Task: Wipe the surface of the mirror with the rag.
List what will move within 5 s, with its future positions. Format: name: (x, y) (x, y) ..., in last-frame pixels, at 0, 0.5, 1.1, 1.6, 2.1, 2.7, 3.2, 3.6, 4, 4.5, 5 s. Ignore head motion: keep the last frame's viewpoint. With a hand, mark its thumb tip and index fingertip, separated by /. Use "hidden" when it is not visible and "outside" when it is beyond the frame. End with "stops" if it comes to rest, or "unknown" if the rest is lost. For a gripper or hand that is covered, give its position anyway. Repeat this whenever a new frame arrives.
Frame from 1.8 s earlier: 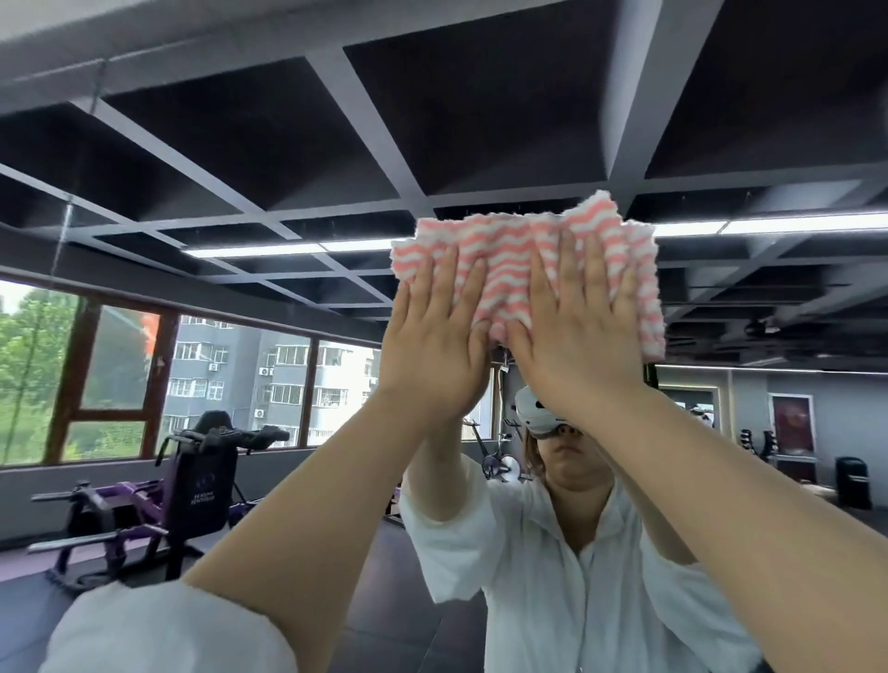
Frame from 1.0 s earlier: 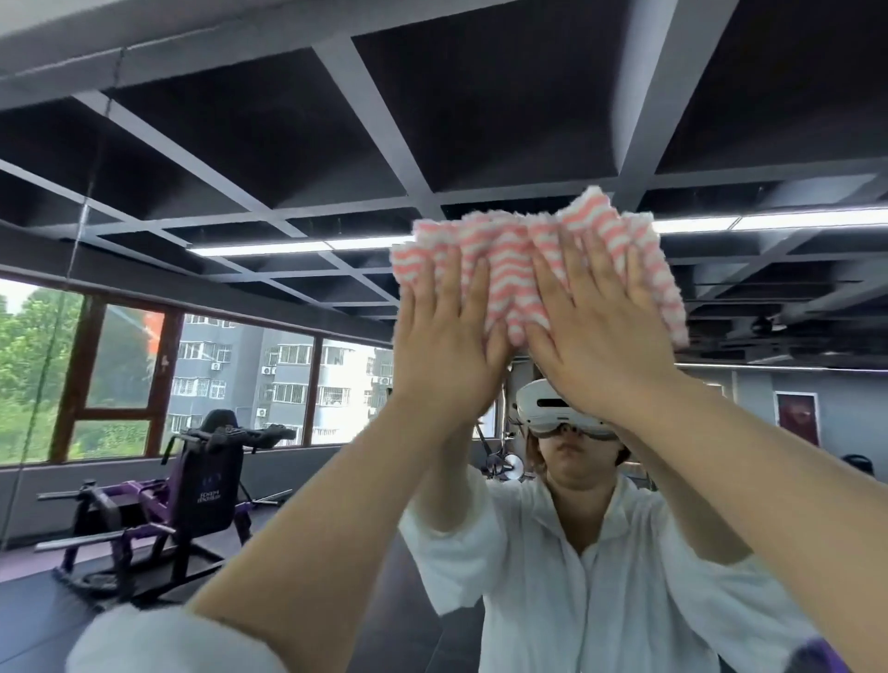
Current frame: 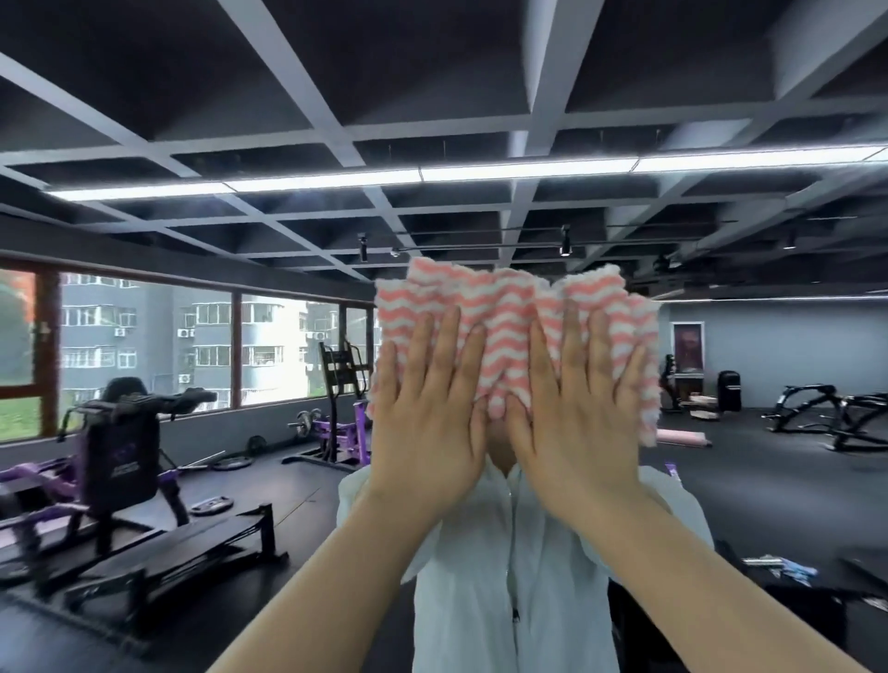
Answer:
pink and white striped rag: (513, 340) (321, 471) (561, 407) (382, 522) (634, 576) (725, 622) (533, 631) (328, 672) outside outside outside
left hand: (482, 385)/(466, 324) (318, 525)/(271, 469) (526, 462)/(507, 388) (385, 599)/(344, 533) (634, 648)/(607, 566) outside/(679, 598) outside/(493, 623) outside/(289, 668) outside outside outside
right hand: (509, 384)/(545, 311) (341, 529)/(330, 455) (564, 440)/(593, 368) (395, 578)/(380, 504) (656, 623)/(640, 546) (733, 670)/(728, 584) outside/(536, 590) outside/(311, 645) outside outside outside

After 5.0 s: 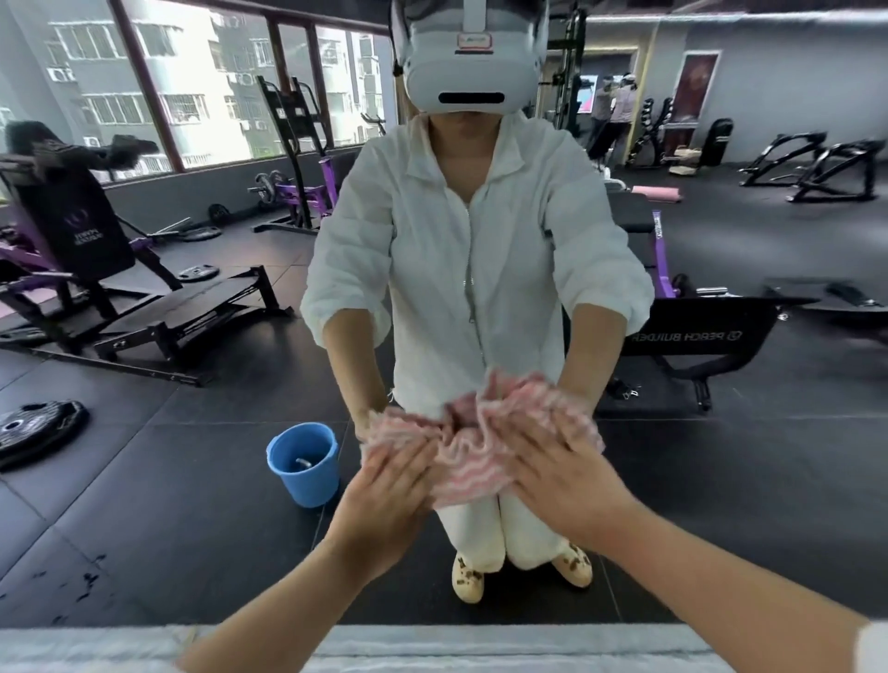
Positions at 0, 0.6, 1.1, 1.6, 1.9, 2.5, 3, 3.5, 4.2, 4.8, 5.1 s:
pink and white striped rag: (479, 447) (531, 475) (617, 302) (629, 407) (779, 115) (701, 412) (697, 445) outside hidden hidden hidden
left hand: (427, 485)/(424, 455) (441, 519)/(507, 472) (576, 354)/(584, 299) (566, 445)/(587, 403) (727, 192)/(746, 97) (601, 452)/(688, 405) (630, 503)/(634, 457) outside unknown
right hand: (512, 463)/(492, 424) (587, 532)/(556, 478) (642, 343)/(656, 285) (655, 438)/(653, 378) (781, 175)/(831, 80) (717, 438)/(725, 397) (742, 477)/(732, 425) outside unknown

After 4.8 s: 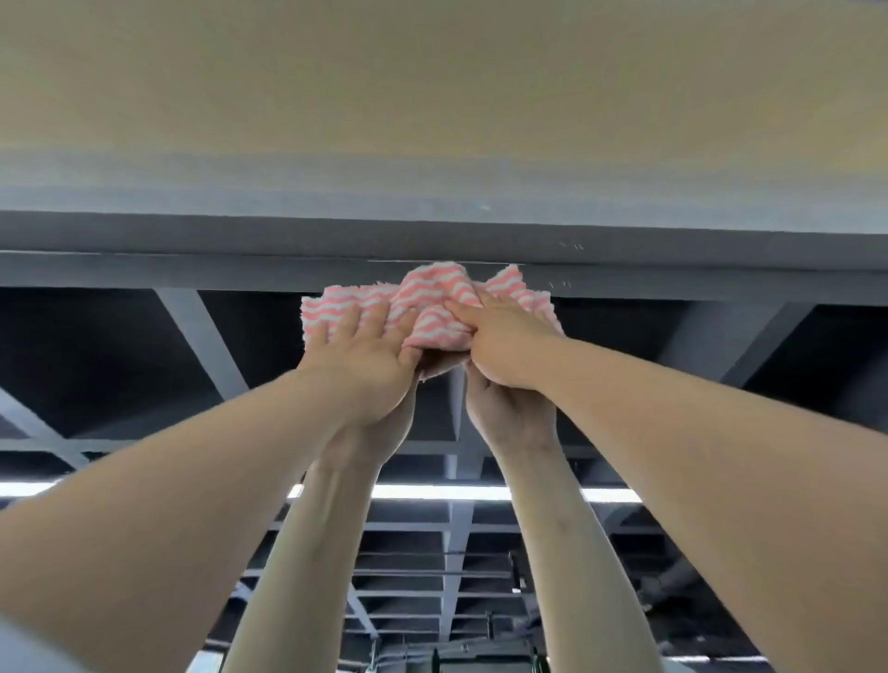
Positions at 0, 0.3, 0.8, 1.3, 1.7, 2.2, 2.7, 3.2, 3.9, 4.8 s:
pink and white striped rag: (433, 312) (436, 291) (538, 286) (749, 293) (879, 307) (826, 331) (626, 398) (584, 465) outside (763, 529)
left hand: (414, 337)/(410, 296) (446, 323)/(426, 273) (540, 307)/(523, 277) (765, 299)/(727, 277) outside/(851, 285) (788, 343)/(768, 300) (572, 422)/(562, 360) (578, 477)/(522, 404) outside (770, 568)/(686, 461)
right hand: (475, 333)/(440, 286) (474, 302)/(460, 266) (571, 300)/(560, 275) (801, 306)/(774, 275) outside (850, 350)/(820, 308) (637, 444)/(613, 370) (604, 502)/(575, 407) outside (760, 575)/(732, 457)

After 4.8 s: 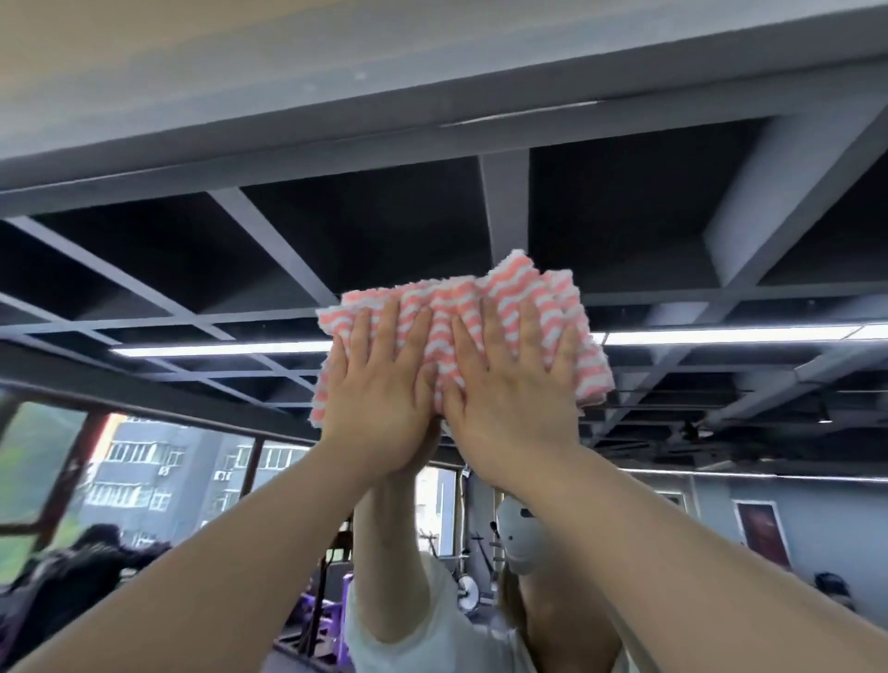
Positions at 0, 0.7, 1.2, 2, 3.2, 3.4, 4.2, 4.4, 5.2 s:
pink and white striped rag: (458, 340) (447, 408) (774, 439) (481, 503) (824, 518) outside (827, 603) (676, 603) outside
left hand: (430, 361)/(418, 299) (438, 443)/(406, 371) (763, 477)/(715, 387) (454, 535)/(440, 461) (837, 575)/(772, 473) outside (811, 658)/(772, 551) (652, 659)/(631, 558) outside
right hand: (442, 367)/(459, 294) (453, 453)/(455, 368) (801, 511)/(810, 407) (474, 572)/(504, 480) (868, 594)/(878, 494) outside outside/(869, 579) outside/(704, 574) outside

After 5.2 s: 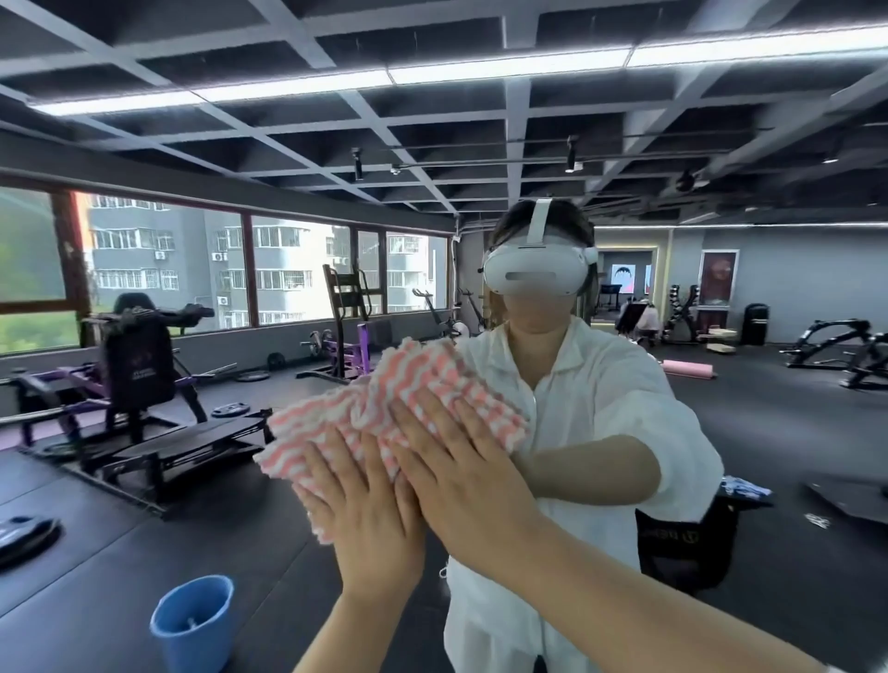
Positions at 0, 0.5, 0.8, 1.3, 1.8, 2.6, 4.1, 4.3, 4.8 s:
pink and white striped rag: (388, 419) (693, 337) outside (710, 458) (392, 508) (637, 510) outside outside outside
left hand: (393, 461)/(364, 418) (681, 370)/(664, 302) (867, 456)/(871, 383) (682, 492)/(693, 430) (386, 560)/(352, 509) (612, 558)/(606, 489) outside outside outside
right hand: (415, 474)/(391, 417) (707, 393)/(727, 312) outside (700, 507)/(734, 444) (410, 569)/(390, 502) (633, 539)/(644, 473) outside outside outside

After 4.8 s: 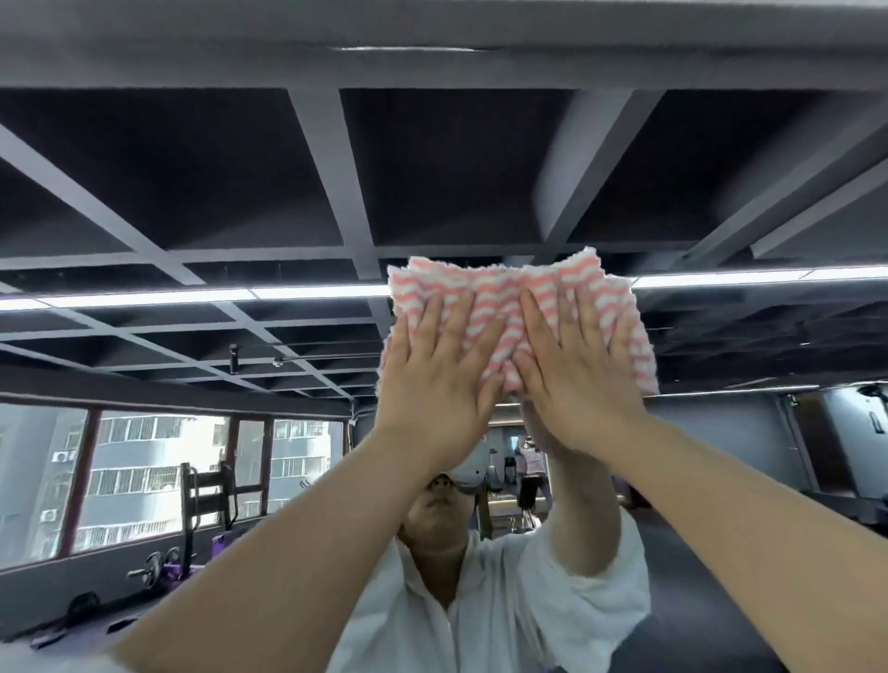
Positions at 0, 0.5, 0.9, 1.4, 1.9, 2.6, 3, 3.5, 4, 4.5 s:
pink and white striped rag: (513, 326) (548, 442) (545, 311) (565, 433) (559, 388) (463, 204) (417, 146) (365, 107) (561, 98) (784, 105)
left hand: (500, 370)/(494, 303) (521, 503)/(523, 437) (533, 348)/(530, 278) (557, 500)/(527, 435) (557, 445)/(554, 371) (456, 219)/(464, 168) (412, 159)/(421, 112) (356, 115)/(325, 81) (570, 99)/(537, 62) (806, 104)/(780, 63)
right hand: (515, 346)/(543, 287) (552, 490)/(567, 421) (550, 334)/(573, 272) (575, 471)/(588, 413) (566, 424)/(577, 383) (468, 228)/(476, 177) (419, 158)/(430, 110) (377, 125)/(385, 73) (576, 114)/(585, 61) (810, 117)/(811, 79)

